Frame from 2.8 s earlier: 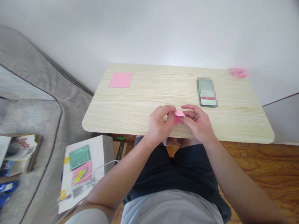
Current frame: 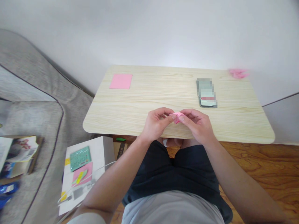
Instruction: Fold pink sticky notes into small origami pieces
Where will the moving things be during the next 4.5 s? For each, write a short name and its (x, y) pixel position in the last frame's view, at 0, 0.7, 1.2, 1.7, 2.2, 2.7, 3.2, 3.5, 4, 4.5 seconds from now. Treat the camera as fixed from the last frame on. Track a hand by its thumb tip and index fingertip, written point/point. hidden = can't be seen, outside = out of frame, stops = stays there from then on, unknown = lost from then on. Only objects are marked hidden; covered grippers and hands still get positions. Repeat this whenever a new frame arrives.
folded pink paper: (177, 117) (177, 118) (177, 119) (178, 117) (178, 120) (179, 120) (178, 120) (176, 120) (175, 125) (176, 127)
left hand: (177, 116)/(176, 116) (179, 117)/(177, 118) (180, 117)/(176, 117) (178, 116)/(174, 116) (181, 117)/(180, 119) (182, 118)/(177, 120) (181, 116)/(177, 119) (180, 113)/(175, 117) (173, 122)/(174, 119) (174, 131)/(176, 126)
right hand: (180, 117)/(178, 115) (180, 117)/(178, 119) (179, 118)/(177, 120) (176, 121)/(176, 121) (176, 120)/(175, 125) (177, 120)/(177, 125) (177, 119)/(176, 126) (178, 116)/(177, 121) (179, 122)/(179, 118) (182, 130)/(178, 125)

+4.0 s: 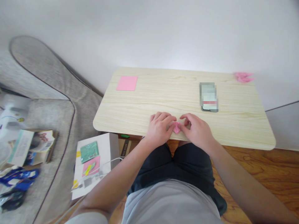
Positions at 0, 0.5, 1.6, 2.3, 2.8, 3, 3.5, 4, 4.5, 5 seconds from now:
left hand: (174, 124)/(176, 122) (174, 133)/(176, 128) (174, 131)/(175, 130) (176, 130)/(178, 128) (177, 127)/(174, 128) (176, 126)/(174, 128) (176, 126)/(173, 129) (175, 125)/(173, 128) (174, 127)/(175, 126) (175, 126)/(176, 125)
right hand: (180, 124)/(181, 121) (182, 132)/(179, 128) (182, 132)/(179, 130) (181, 132)/(180, 129) (180, 125)/(180, 127) (180, 125)/(181, 127) (178, 125)/(182, 128) (179, 125)/(182, 128) (182, 126)/(181, 126) (180, 127)/(178, 126)

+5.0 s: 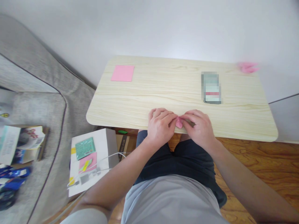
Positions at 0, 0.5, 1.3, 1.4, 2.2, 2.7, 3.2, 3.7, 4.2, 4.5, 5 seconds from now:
folded pink paper: (179, 123) (179, 124) (181, 128) (183, 126) (183, 122) (184, 124) (181, 118) (182, 118) (184, 116) stops
left hand: (176, 119)/(178, 118) (177, 119)/(178, 118) (179, 133)/(180, 131) (181, 128)/(182, 130) (184, 120)/(181, 120) (183, 122)/(183, 122) (183, 121)/(178, 116) (178, 120)/(180, 118) (178, 122)/(181, 115) (181, 125)/(186, 120) (184, 122)/(184, 120)
right hand: (182, 120)/(180, 119) (180, 119)/(179, 118) (185, 132)/(182, 130) (185, 127)/(183, 127) (182, 122)/(184, 120) (187, 121)/(185, 121) (184, 121)/(185, 118) (185, 120)/(182, 117) (183, 122)/(182, 116) (186, 127)/(184, 121) (187, 123)/(185, 117)

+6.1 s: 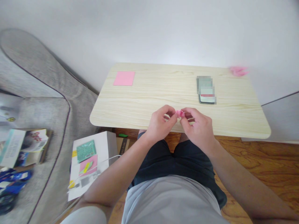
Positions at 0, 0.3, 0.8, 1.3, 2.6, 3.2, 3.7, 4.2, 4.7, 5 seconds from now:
folded pink paper: (180, 113) (180, 113) (181, 112) (180, 111) (182, 114) (181, 116) (181, 117) (181, 117) (184, 119) (181, 114)
left hand: (180, 114)/(177, 116) (181, 114)/(178, 116) (180, 114)/(179, 115) (180, 113)/(179, 115) (181, 113)/(178, 116) (180, 115)/(178, 117) (180, 116)/(179, 119) (177, 119)/(179, 116) (185, 120)/(184, 118) (182, 115)/(180, 113)
right hand: (181, 116)/(180, 111) (181, 114)/(181, 113) (181, 113)/(180, 109) (181, 111)/(180, 110) (181, 113)/(181, 114) (183, 116)/(183, 118) (182, 117)/(181, 120) (182, 115)/(182, 116) (182, 115)/(187, 113) (183, 115)/(183, 111)

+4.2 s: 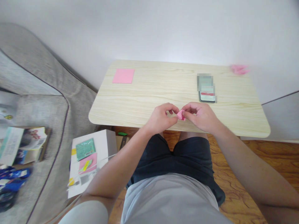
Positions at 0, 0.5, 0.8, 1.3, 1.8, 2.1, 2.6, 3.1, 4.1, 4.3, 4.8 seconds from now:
left hand: (177, 117)/(179, 115) (185, 119)/(184, 117) (182, 114)/(180, 111) (181, 114)/(179, 108) (182, 115)/(179, 106) (180, 115)/(178, 107) (177, 110)/(178, 111) (177, 108)/(176, 110) (181, 110)/(179, 111) stops
right hand: (182, 113)/(181, 115) (182, 114)/(187, 111) (183, 114)/(183, 109) (179, 117)/(185, 110) (181, 112)/(180, 108) (181, 112)/(183, 110) (181, 111)/(184, 109) (181, 110)/(183, 111) (182, 109)/(184, 106) (184, 109)/(186, 105) (183, 108)/(184, 106)

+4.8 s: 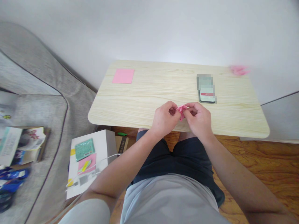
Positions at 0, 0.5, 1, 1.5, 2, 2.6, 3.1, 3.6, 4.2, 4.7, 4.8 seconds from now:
folded pink paper: (182, 111) (182, 111) (185, 106) (184, 104) (183, 105) (182, 107) (183, 106) stops
left hand: (181, 110)/(179, 112) (179, 112)/(179, 113) (184, 112)/(180, 100) (182, 110)/(180, 110) (179, 107)/(179, 110) (182, 110)/(183, 112) (183, 111)/(182, 111) (183, 109)/(181, 102) (181, 107)/(179, 109) stops
right hand: (183, 108)/(183, 107) (184, 109)/(184, 111) (187, 106)/(189, 102) (191, 103)/(190, 100) (182, 109)/(183, 106) (183, 109)/(184, 109) (184, 109)/(186, 107) (184, 109)/(187, 107) (183, 109)/(187, 106) (185, 107)/(187, 103) (186, 107)/(187, 102)

